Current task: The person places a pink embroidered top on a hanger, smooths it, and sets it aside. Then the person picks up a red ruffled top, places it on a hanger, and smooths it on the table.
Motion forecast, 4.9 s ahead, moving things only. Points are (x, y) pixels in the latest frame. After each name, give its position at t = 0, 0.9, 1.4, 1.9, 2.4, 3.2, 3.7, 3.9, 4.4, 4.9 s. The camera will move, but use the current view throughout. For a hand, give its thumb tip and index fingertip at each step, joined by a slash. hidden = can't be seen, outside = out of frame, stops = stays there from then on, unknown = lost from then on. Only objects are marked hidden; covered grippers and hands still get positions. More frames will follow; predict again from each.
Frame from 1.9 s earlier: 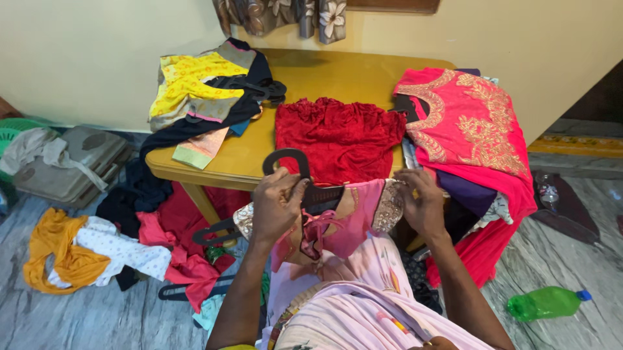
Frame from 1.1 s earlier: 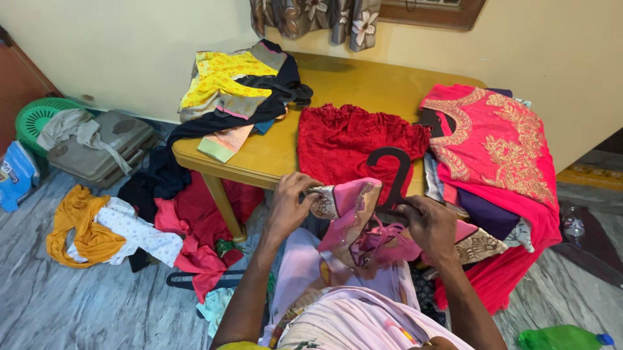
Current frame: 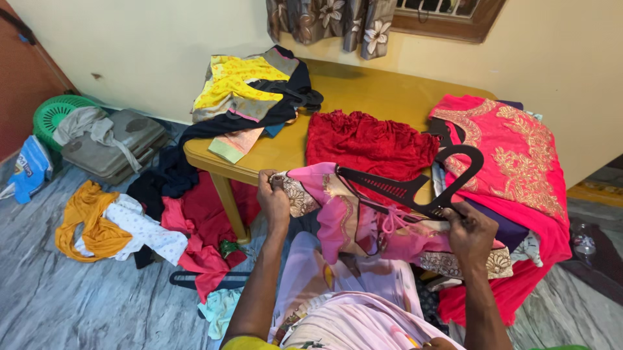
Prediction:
pink embroidered blouse: (375, 226) (363, 248) (371, 236) (377, 234) (386, 249) (344, 211) (236, 162) (238, 193) (225, 120) (280, 139)
black plastic hanger: (414, 199) (382, 219) (393, 212) (429, 189) (409, 184) (554, 195) (492, 170) (491, 173) (481, 178) (497, 197)
left hand: (279, 178)/(278, 176) (303, 213)/(307, 207) (309, 205)/(312, 198) (311, 203)/(308, 204) (385, 248)/(382, 232) (334, 197)/(330, 192) (239, 162)/(239, 163) (236, 180)/(235, 183) (216, 125)/(225, 125) (320, 196)/(315, 183)
right hand: (446, 210)/(452, 205) (410, 221)/(414, 214) (429, 218)/(430, 210) (449, 206)/(452, 204) (420, 206)/(424, 207) (548, 208)/(561, 206) (494, 197)/(504, 192) (494, 200)/(504, 197) (488, 214)/(491, 226) (505, 225)/(512, 224)

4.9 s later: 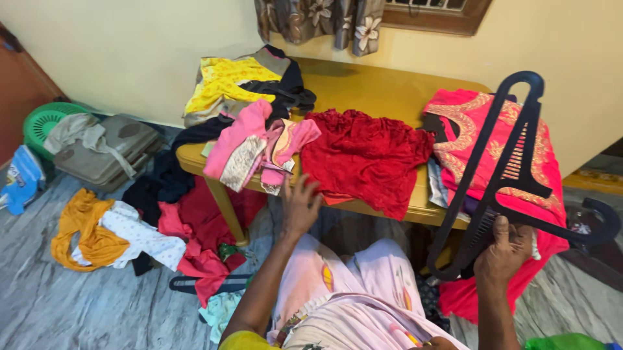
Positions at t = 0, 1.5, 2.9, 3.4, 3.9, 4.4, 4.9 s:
black plastic hanger: (493, 190) (427, 248) (481, 247) (429, 249) (427, 235) (447, 239) (421, 239)
red ruffled top: (365, 158) (384, 147) (329, 157) (363, 160) (360, 176) (353, 174) (348, 171)
left hand: (315, 195)/(310, 182) (368, 90)/(371, 92) (343, 52)/(364, 58) (381, 62)/(389, 67) (410, 78)/(415, 67) (382, 79)/(384, 87) (379, 78)/(388, 90)
right hand: (502, 217)/(508, 216) (416, 228)/(420, 204) (469, 207)/(442, 182) (406, 204)/(360, 191) (406, 199)/(376, 173) (417, 203)/(390, 183) (404, 206)/(364, 186)

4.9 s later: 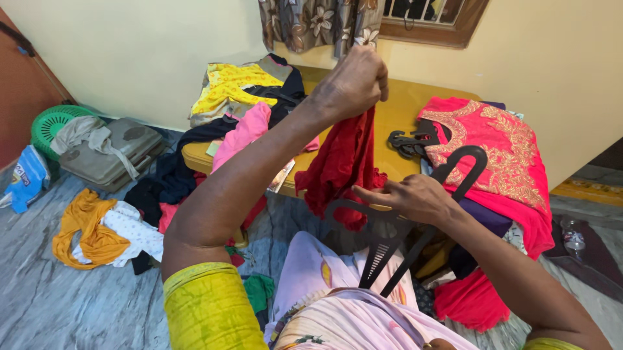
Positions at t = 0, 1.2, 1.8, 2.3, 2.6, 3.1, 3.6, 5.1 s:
black plastic hanger: (409, 224) (507, 166) (371, 165) stops
red ruffled top: (343, 165) (314, 169) (327, 228) (320, 238) (350, 249) (367, 234) (375, 247) (341, 264)
left hand: (374, 83)/(382, 94) (274, 100)/(297, 106) (308, 168)/(325, 173) (336, 175)/(354, 174) (353, 199)/(372, 197) (321, 178)/(331, 179) (344, 204)/(342, 201) (395, 273)/(391, 269)
right hand: (398, 207)/(359, 187) (522, 129)/(523, 131) (385, 143)/(394, 130) (349, 213)/(357, 194) (375, 218)/(380, 200) (453, 213)/(454, 201) (401, 201)/(397, 194) (394, 283)/(376, 246)

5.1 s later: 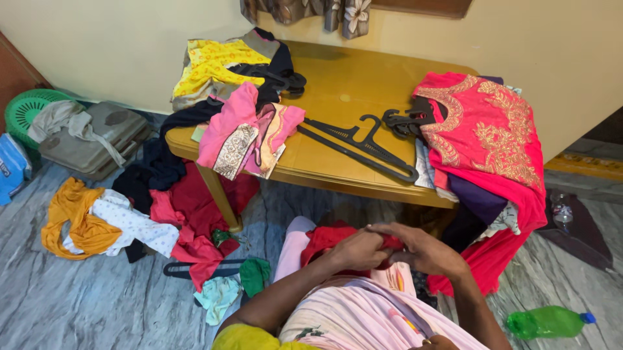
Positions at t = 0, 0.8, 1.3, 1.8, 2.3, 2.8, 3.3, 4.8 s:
black plastic hanger: (360, 147) (360, 147) (360, 147) (359, 144) (373, 138) (414, 204) (417, 220) (368, 228)
red ruffled top: (336, 245) (383, 224) (358, 245) (356, 248) (350, 241) (352, 235) (358, 238) (336, 223)
left hand: (391, 252)/(387, 247) (331, 174)/(317, 180) (319, 214)/(329, 206) (318, 214)/(314, 209) (314, 203)/(312, 202) (314, 186)/(313, 184) (320, 183)/(318, 182) (319, 195)/(319, 194)
right hand: (390, 263)/(371, 227) (466, 219)/(456, 210) (412, 258)/(404, 251) (388, 173)/(401, 157) (403, 172)/(412, 159) (473, 238)/(469, 222) (477, 253)/(474, 235) (395, 244)/(393, 235)

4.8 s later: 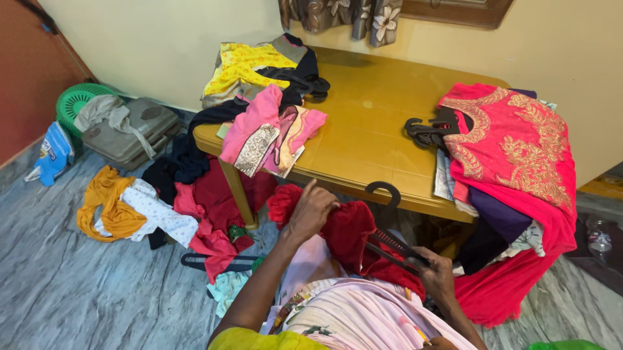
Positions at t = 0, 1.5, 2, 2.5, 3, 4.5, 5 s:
black plastic hanger: (382, 238) (375, 237) (374, 211) (381, 202) (383, 209) (381, 215) (380, 218)
red ruffled top: (350, 233) (349, 236) (364, 243) (375, 242) (365, 243) stops
left hand: (335, 204)/(336, 202) (335, 208)/(337, 206) (353, 207)/(349, 172) (380, 224)/(386, 208) (363, 201)/(353, 163) (358, 206)/(364, 201) (357, 209)/(361, 205)
right hand: (408, 260)/(407, 251) (414, 253)/(412, 242) (415, 226)/(415, 214) (412, 220)/(412, 207) (420, 224)/(414, 213) (453, 260)/(448, 250) (451, 259)/(447, 251)

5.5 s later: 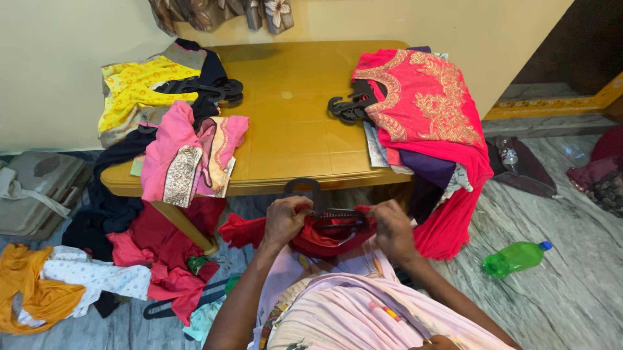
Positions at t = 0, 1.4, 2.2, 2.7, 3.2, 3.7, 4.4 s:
black plastic hanger: (319, 216) (295, 194) (307, 211) (302, 209) (304, 211) (328, 220) (348, 160)
red ruffled top: (316, 236) (315, 213) (337, 223) (330, 223) (323, 227) (344, 234) (341, 195)
left hand: (308, 210)/(312, 205) (284, 194)/(289, 185) (288, 211)/(288, 207) (282, 212)/(279, 207) (284, 210)/(286, 205) (318, 218)/(321, 212) (297, 175)/(296, 142)
right hand: (377, 224)/(369, 216) (341, 252)/(323, 240) (420, 177)/(417, 176) (402, 197)/(400, 181) (382, 191)/(385, 192) (338, 193)/(329, 190) (410, 148)/(412, 135)

